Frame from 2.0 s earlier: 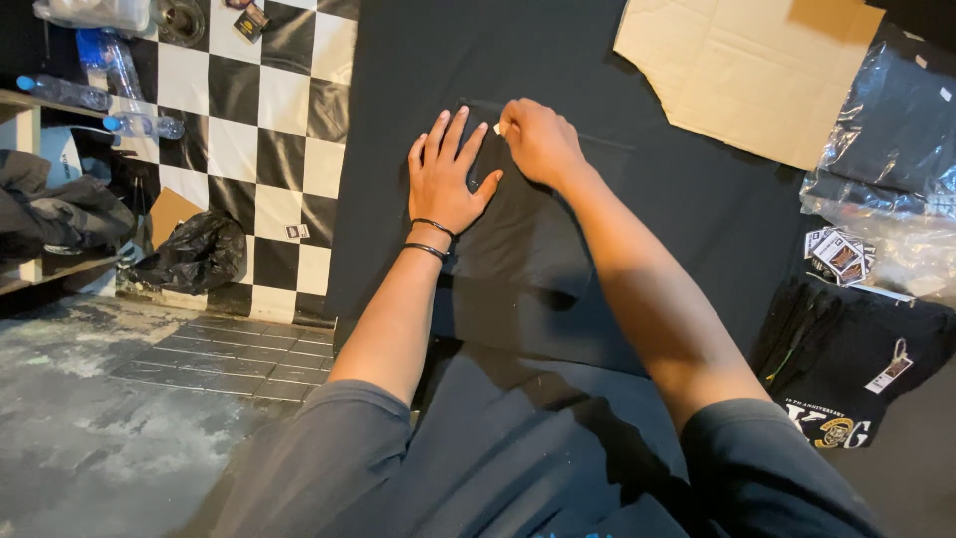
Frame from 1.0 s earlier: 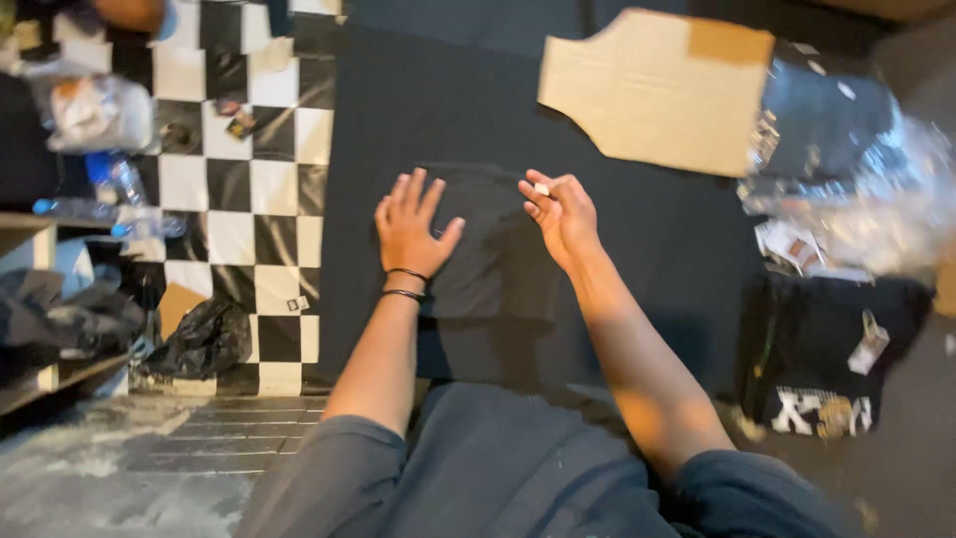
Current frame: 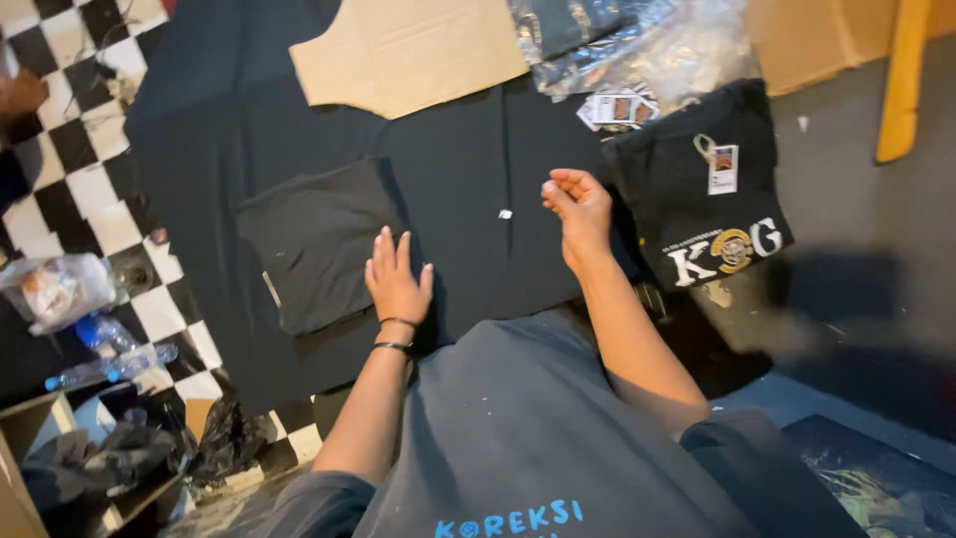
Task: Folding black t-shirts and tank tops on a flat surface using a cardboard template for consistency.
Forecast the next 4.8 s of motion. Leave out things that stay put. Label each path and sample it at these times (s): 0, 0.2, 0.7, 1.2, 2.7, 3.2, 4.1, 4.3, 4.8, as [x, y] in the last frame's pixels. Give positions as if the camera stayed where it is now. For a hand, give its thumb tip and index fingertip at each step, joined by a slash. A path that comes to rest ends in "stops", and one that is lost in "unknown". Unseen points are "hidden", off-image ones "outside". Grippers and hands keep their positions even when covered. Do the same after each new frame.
dark gray t-shirt with round chest logo: [324, 247] [324, 247] [324, 247] [324, 247] [332, 242] [336, 242] [304, 250] [330, 231] [376, 166]
left hand: [428, 270]/[408, 235] [430, 268]/[407, 234] [432, 265]/[408, 233] [430, 268]/[407, 235] [316, 312]/[295, 321] [316, 310]/[300, 316] [349, 210]/[339, 199] [322, 179]/[312, 176] [360, 229]/[333, 223]
right hand: [546, 186]/[554, 175] [595, 184]/[602, 181] [487, 222]/[516, 212] [566, 298]/[567, 282] [407, 257]/[414, 251] [415, 251]/[418, 245] [396, 277]/[391, 273] [399, 254]/[399, 250] [483, 226]/[458, 223]

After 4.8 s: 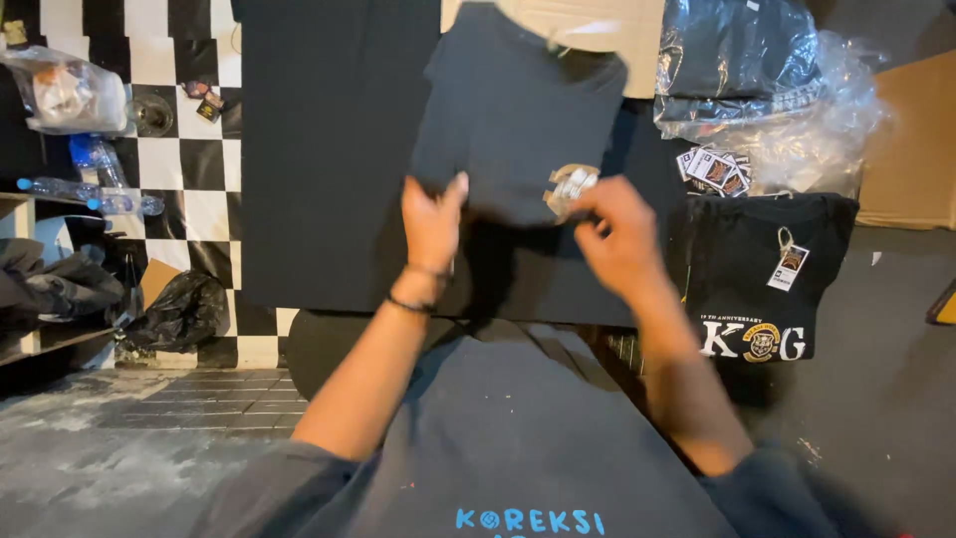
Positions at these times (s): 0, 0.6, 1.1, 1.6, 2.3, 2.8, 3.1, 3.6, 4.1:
dark gray t-shirt with round chest logo: [515, 123] [502, 189] [499, 184] [492, 184] [495, 184] [504, 189] [505, 186] [520, 217] [518, 215]
left hand: [467, 174]/[439, 157] [428, 237]/[422, 242] [394, 201]/[366, 170] [391, 194]/[354, 161] [422, 118]/[417, 90] [406, 122]/[390, 89] [442, 236]/[418, 229] [458, 275]/[445, 281] [441, 255]/[433, 263]
right hand: [587, 223]/[571, 210] [558, 260]/[561, 243] [546, 238]/[553, 239] [539, 235]/[544, 228] [545, 196]/[555, 200] [560, 206]/[564, 209] [547, 240]/[553, 239] [567, 268]/[572, 266] [563, 276]/[568, 276]

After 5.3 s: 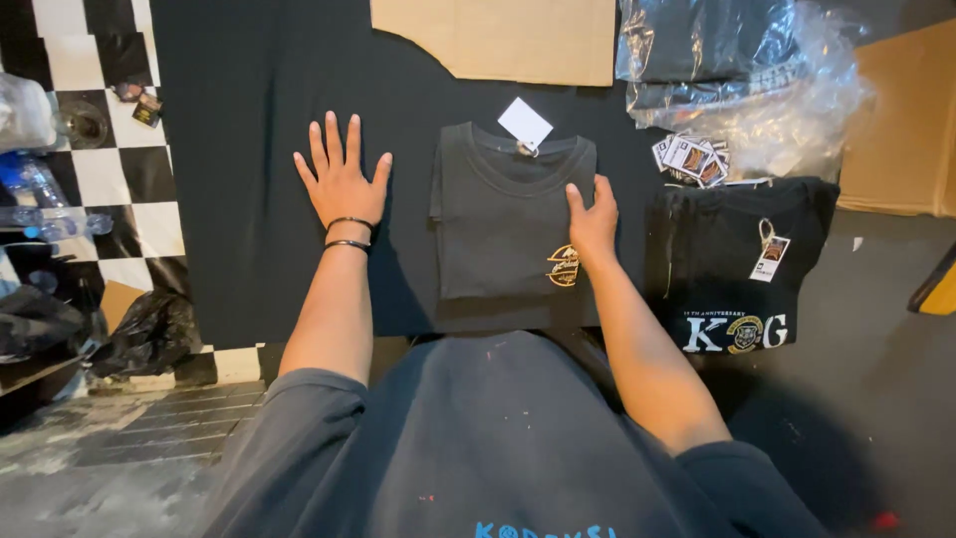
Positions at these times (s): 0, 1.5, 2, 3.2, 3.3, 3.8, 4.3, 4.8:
dark gray t-shirt with round chest logo: [512, 215] [538, 233] [539, 231] [534, 226] [536, 228] [537, 228] [532, 226] [540, 223]
left hand: [389, 156]/[357, 118] [458, 240]/[448, 233] [456, 222]/[456, 210] [465, 165]/[459, 164] [466, 168]/[458, 163] [566, 232]/[561, 217] [590, 200]/[584, 201] [606, 204]/[601, 204]
right hand: [570, 186]/[579, 178] [572, 287]/[587, 266] [478, 224]/[469, 209] [486, 270]/[475, 230] [488, 271]/[476, 230] [608, 218]/[616, 207] [596, 231]/[600, 218] [598, 226]/[590, 216]

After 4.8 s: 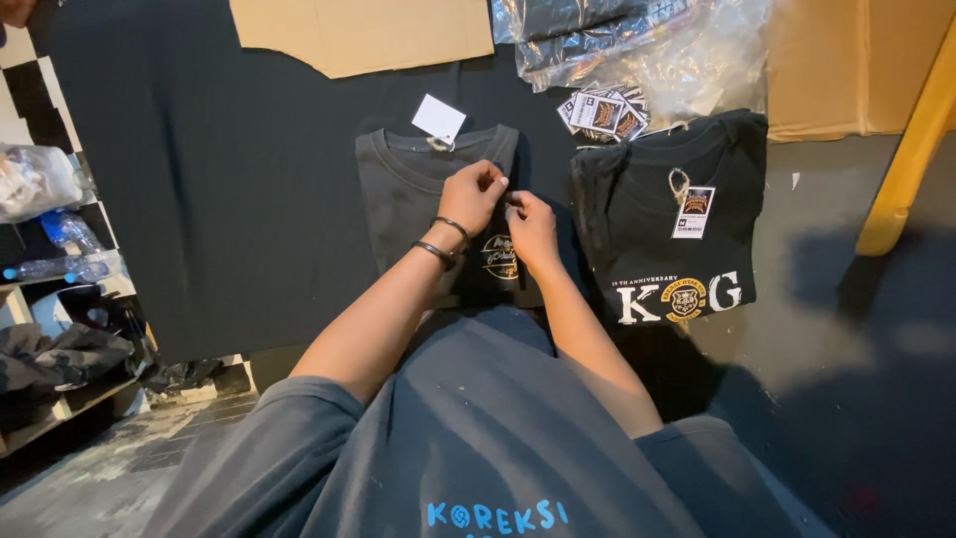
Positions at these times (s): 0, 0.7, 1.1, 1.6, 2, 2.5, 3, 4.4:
dark gray t-shirt with round chest logo: [438, 214] [438, 221] [441, 219] [443, 229] [444, 231] [439, 233] [437, 230] [427, 219]
left hand: [504, 182]/[501, 183] [396, 269]/[373, 255] [390, 290]/[380, 288] [392, 312]/[387, 305] [397, 303]/[391, 299] [382, 308]/[373, 304] [407, 242]/[390, 201] [356, 157]/[339, 142]
right hand: [511, 204]/[502, 195] [507, 268]/[514, 256] [507, 286]/[509, 285] [512, 295]/[515, 289] [513, 290]/[514, 290] [509, 293]/[522, 298] [506, 200]/[506, 196] [491, 140]/[504, 122]

